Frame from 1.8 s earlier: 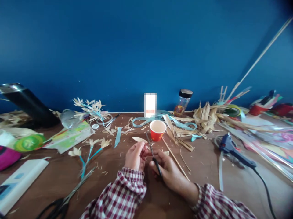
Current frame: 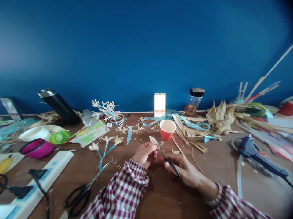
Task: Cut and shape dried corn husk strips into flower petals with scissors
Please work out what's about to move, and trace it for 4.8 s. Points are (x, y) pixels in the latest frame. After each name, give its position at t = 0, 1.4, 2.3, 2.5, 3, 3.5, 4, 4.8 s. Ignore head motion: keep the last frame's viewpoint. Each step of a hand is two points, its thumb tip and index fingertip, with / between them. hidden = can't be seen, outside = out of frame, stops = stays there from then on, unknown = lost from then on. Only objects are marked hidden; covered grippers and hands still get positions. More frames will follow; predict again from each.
black-handled scissors: (166, 159) (171, 156) (168, 161) (165, 166) (170, 175) stops
pointed corn husk petal: (154, 141) (134, 132) (157, 146) (159, 147) (168, 153) (170, 152) (168, 151) (167, 150)
left hand: (159, 144)/(155, 148) (139, 134)/(139, 133) (157, 147)/(160, 144) (158, 148)/(161, 145) (167, 155)/(169, 154) (165, 150)/(166, 146) (169, 151)/(167, 150) (171, 154)/(168, 151)
right hand: (165, 166)/(159, 163) (177, 163)/(171, 152) (172, 171)/(166, 150) (167, 171)/(163, 157) (170, 156)/(170, 163) (170, 153)/(171, 157) (168, 154)/(167, 156) (169, 153)/(167, 152)

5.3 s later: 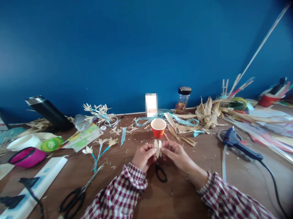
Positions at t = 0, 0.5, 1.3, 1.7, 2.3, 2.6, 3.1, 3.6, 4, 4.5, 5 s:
pointed corn husk petal: (157, 148) (157, 148) (156, 149) (155, 148) (157, 148) (158, 148) (153, 142) (151, 141) (150, 141) (144, 137) (142, 137)
left hand: (159, 148)/(157, 148) (159, 148)/(156, 150) (157, 146)/(157, 146) (157, 146)/(156, 144) (147, 137)/(154, 141) (157, 145)/(155, 145) (150, 142)/(149, 141) (148, 141)/(148, 140) (149, 141)/(147, 142) (144, 137)/(141, 138) (142, 137)/(140, 138)
right hand: (160, 148)/(162, 148) (160, 148)/(163, 150) (159, 149)/(160, 152) (159, 150)/(161, 154) (161, 145)/(163, 149) (161, 145)/(163, 150) (162, 147)/(161, 147) (166, 144)/(163, 147) (160, 156)/(163, 157) (165, 149)/(164, 144) (165, 148)/(164, 147)

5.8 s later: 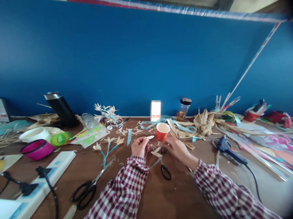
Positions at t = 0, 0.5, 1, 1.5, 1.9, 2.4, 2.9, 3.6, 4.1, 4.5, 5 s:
small corn husk piece: (157, 152) (154, 156) (153, 157) (151, 158) (167, 145) stops
long thin husk strip: (170, 141) (170, 141) (170, 141) (170, 141) (170, 141) (170, 141) (170, 141) (180, 153) (176, 152) (173, 149) (170, 144)

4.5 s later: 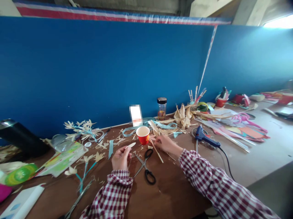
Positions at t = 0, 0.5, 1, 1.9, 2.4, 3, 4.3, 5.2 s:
black-handled scissors: (145, 167) (145, 167) (142, 172) (157, 173) (144, 155) (144, 151) (144, 156) (144, 156)
pointed corn husk petal: (131, 145) (131, 145) (127, 144) (119, 144) (132, 148) (134, 150) (139, 155) (139, 155)
left hand: (131, 146)/(128, 147) (130, 146)/(128, 147) (125, 144)/(123, 144) (118, 144)/(116, 145) (130, 146)/(129, 147) (133, 146)/(133, 146) (138, 148)/(137, 151) (138, 148)/(137, 152)
right hand: (155, 143)/(157, 145) (145, 170)/(145, 164) (148, 179)/(141, 171) (161, 171)/(159, 175) (147, 160)/(141, 151) (145, 159)/(143, 150) (146, 165)/(141, 158) (146, 164)/(141, 157)

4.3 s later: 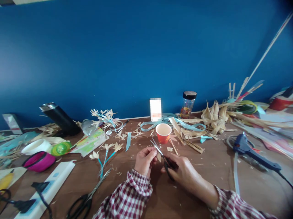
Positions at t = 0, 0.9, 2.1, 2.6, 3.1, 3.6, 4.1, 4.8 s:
right hand: (165, 169)/(160, 159) (166, 168)/(160, 158) (165, 169)/(163, 162) (164, 169)/(163, 162) (165, 169)/(162, 162) (165, 169)/(162, 162) (165, 169)/(162, 162) (165, 168)/(163, 165)

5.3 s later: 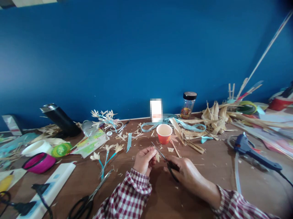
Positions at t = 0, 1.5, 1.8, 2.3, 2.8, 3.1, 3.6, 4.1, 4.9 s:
black-handled scissors: (166, 160) (166, 159) (166, 160) (166, 160) (166, 160) (168, 158) (173, 153) (174, 154) (166, 159)
pointed corn husk petal: (157, 156) (160, 157) (160, 157) (159, 157) (158, 157) (158, 157) (165, 159) (168, 162) (158, 156)
left hand: (157, 148)/(156, 151) (159, 150)/(157, 152) (159, 150)/(157, 152) (159, 150)/(157, 152) (158, 149)/(156, 152) (158, 149)/(156, 152) (165, 154)/(162, 156) (168, 159)/(169, 155) (158, 149)/(156, 150)
right hand: (167, 169)/(165, 167) (166, 169)/(165, 164) (166, 169)/(166, 164) (166, 169)/(166, 164) (166, 169)/(165, 163) (167, 165)/(166, 162) (166, 162)/(168, 153) (172, 162)/(169, 151) (167, 170)/(164, 162)

